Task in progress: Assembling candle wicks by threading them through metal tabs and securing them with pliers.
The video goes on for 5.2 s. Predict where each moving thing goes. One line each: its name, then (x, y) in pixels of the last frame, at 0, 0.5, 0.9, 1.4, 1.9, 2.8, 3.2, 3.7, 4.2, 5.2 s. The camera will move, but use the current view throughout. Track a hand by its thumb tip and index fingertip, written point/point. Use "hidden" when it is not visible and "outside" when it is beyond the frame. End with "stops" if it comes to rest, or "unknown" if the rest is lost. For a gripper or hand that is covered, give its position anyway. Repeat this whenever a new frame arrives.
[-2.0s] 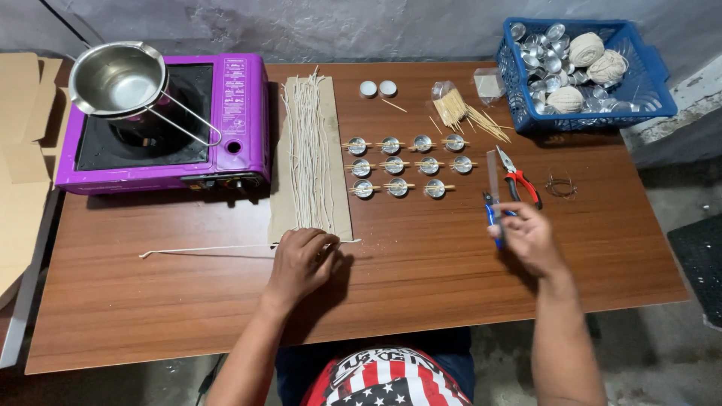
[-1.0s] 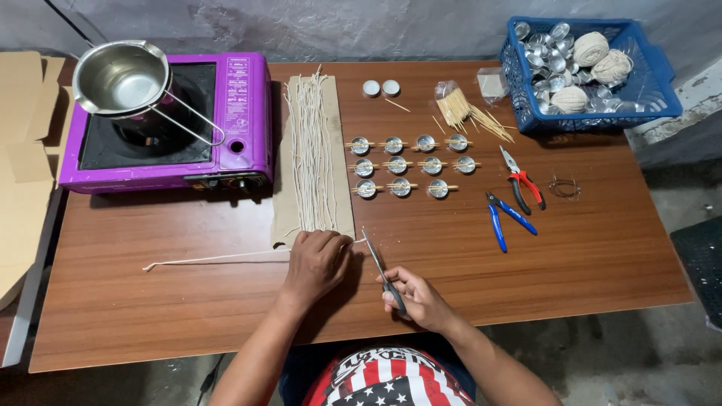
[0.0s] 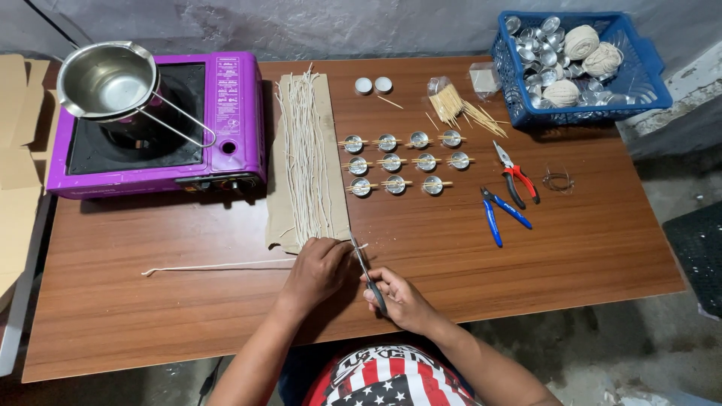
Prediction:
black-handled scissors: (369, 280) (368, 281) (369, 280) (368, 279) (369, 279) (368, 278) (373, 280) (530, 184) (581, 178) (570, 181)
long white wick string: (253, 263) (253, 263) (253, 261) (255, 260) (255, 260) (256, 260) (252, 260) (242, 261) stops
left hand: (351, 253)/(349, 251) (350, 253)/(349, 251) (350, 252)/(351, 250) (353, 255)/(353, 251) (350, 255)/(352, 253) (342, 263)/(353, 256) (348, 258)/(348, 258) (345, 260)/(340, 258) (361, 249)/(357, 250) (376, 265)/(374, 260)
right hand: (367, 293)/(362, 282) (366, 294)/(362, 286) (367, 294)/(363, 287) (367, 293)/(364, 288) (367, 294)/(364, 290) (366, 290)/(365, 290) (370, 295)/(369, 290) (518, 210)/(529, 182) (576, 194)/(586, 182) (570, 193)/(572, 187)

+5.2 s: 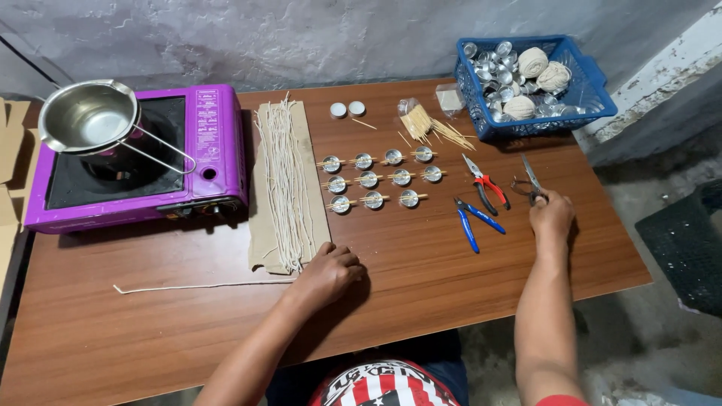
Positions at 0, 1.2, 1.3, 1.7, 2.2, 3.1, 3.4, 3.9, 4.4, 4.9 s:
black-handled scissors: (536, 187) (528, 165) (536, 188) stops
pair of wooden toothpicks: hidden hidden hidden hidden hidden (439, 129) (442, 131) (412, 152) (357, 211) (355, 219)
left hand: (360, 280)/(357, 275) (343, 254)/(344, 247) (332, 244)/(334, 237) (312, 228)/(311, 222) (311, 228)/(309, 222) (311, 229)/(310, 223) (312, 229)/(309, 224) (321, 226)/(321, 221) (350, 222)/(348, 212) (346, 218)/(346, 215)
right hand: (539, 199)/(540, 193) (515, 175)/(517, 168) (492, 169)/(494, 162) (431, 143)/(432, 142) (421, 142)/(424, 145) (442, 140)/(441, 136) (446, 137)/(444, 136) (421, 159)/(418, 158) (370, 211)/(367, 213) (366, 223)/(364, 219)

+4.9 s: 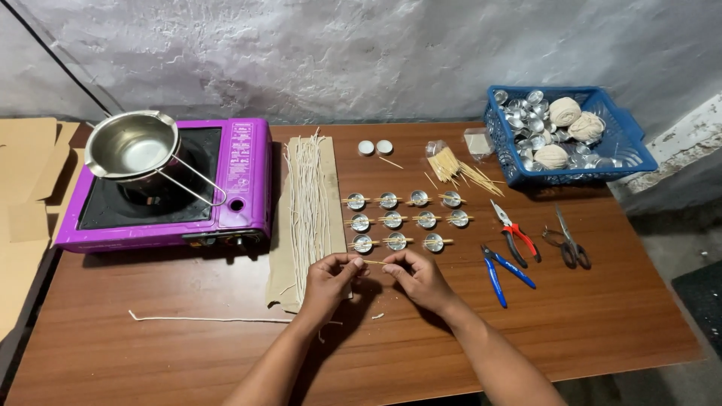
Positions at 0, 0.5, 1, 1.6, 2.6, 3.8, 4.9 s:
pair of wooden toothpicks: (373, 262) (371, 265) (376, 271) (373, 278) (369, 278) (364, 274) (367, 282)
left hand: (365, 261)/(364, 257) (362, 264)/(361, 263) (371, 277)/(372, 270) (367, 284)/(369, 277) (363, 283)/(368, 276) (364, 287)/(365, 282) (366, 284)/(365, 283)
right hand: (385, 267)/(383, 262) (384, 268)/(383, 264) (384, 275)/(384, 271) (378, 280)/(377, 276) (378, 278)/(376, 274) (377, 280)/(371, 269) (377, 284)/(377, 279)

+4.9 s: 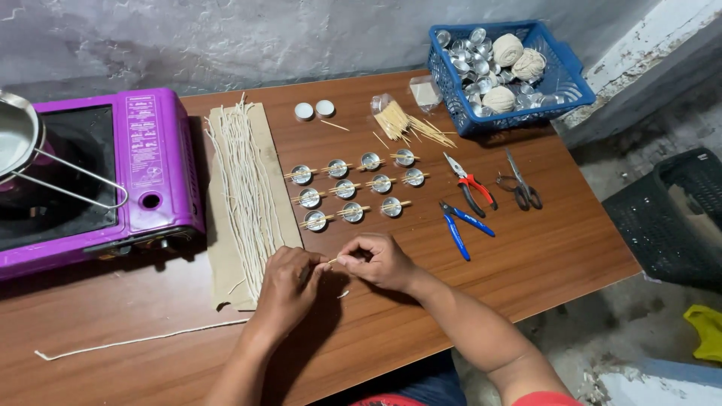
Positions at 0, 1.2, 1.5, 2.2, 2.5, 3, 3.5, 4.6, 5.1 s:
pair of wooden toothpicks: (328, 263) (318, 252) (318, 254) (318, 254) (319, 253) (320, 253) (319, 254) (327, 255) (331, 257)
right hand: (339, 263)/(339, 258) (427, 216)/(437, 220) (426, 219)/(433, 216) (435, 206)/(436, 205) (440, 220)/(441, 215) (434, 213)/(441, 215) (434, 219)/(433, 215) (364, 265)/(357, 257) (354, 268)/(343, 264)

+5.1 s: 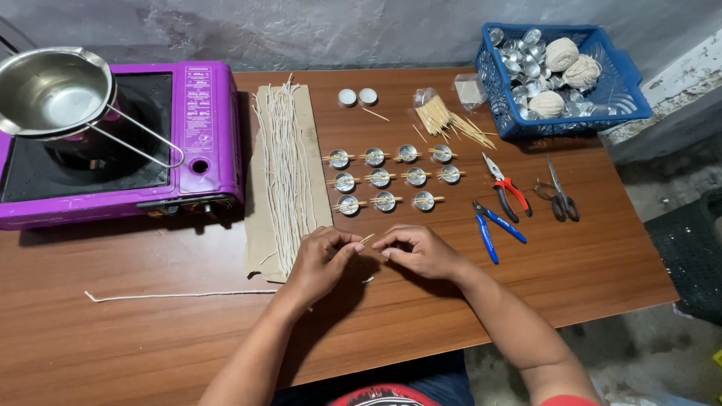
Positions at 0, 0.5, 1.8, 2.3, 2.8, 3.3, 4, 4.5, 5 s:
left hand: (361, 245)/(359, 242) (360, 244)/(357, 242) (361, 240)/(360, 236) (368, 248)/(367, 247) (371, 252)/(371, 245) (369, 259)/(371, 254) (361, 248)/(362, 244) (366, 248)/(365, 244) (367, 252)/(367, 250)

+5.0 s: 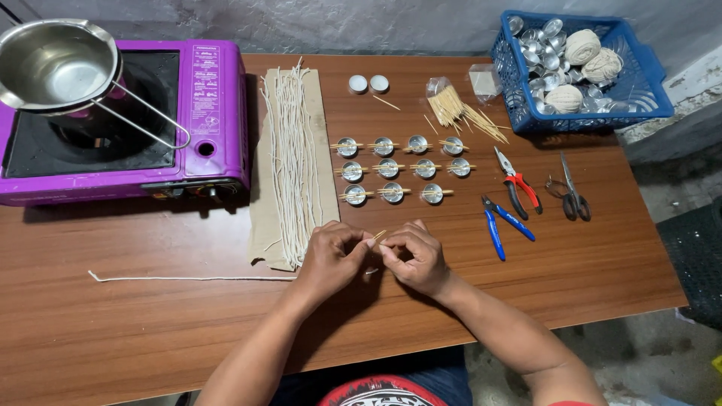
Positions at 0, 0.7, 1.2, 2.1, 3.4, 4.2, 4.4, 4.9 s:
pair of wooden toothpicks: (377, 237) (382, 261) (382, 259) (379, 252) (379, 240) (384, 268) (382, 267) (376, 250)
left hand: (373, 245)/(374, 242) (374, 265)/(376, 263) (367, 267)/(369, 266) (367, 258)/(367, 259) (374, 246)/(378, 244) (371, 274)/(372, 273) (368, 278)/(366, 277) (369, 255)/(370, 254)
right hand: (377, 246)/(381, 245) (383, 255)/(378, 255) (384, 252)/(383, 249) (383, 251)/(383, 252) (386, 240)/(386, 239) (381, 265)/(383, 263) (381, 261)/(384, 259) (380, 250)/(380, 246)

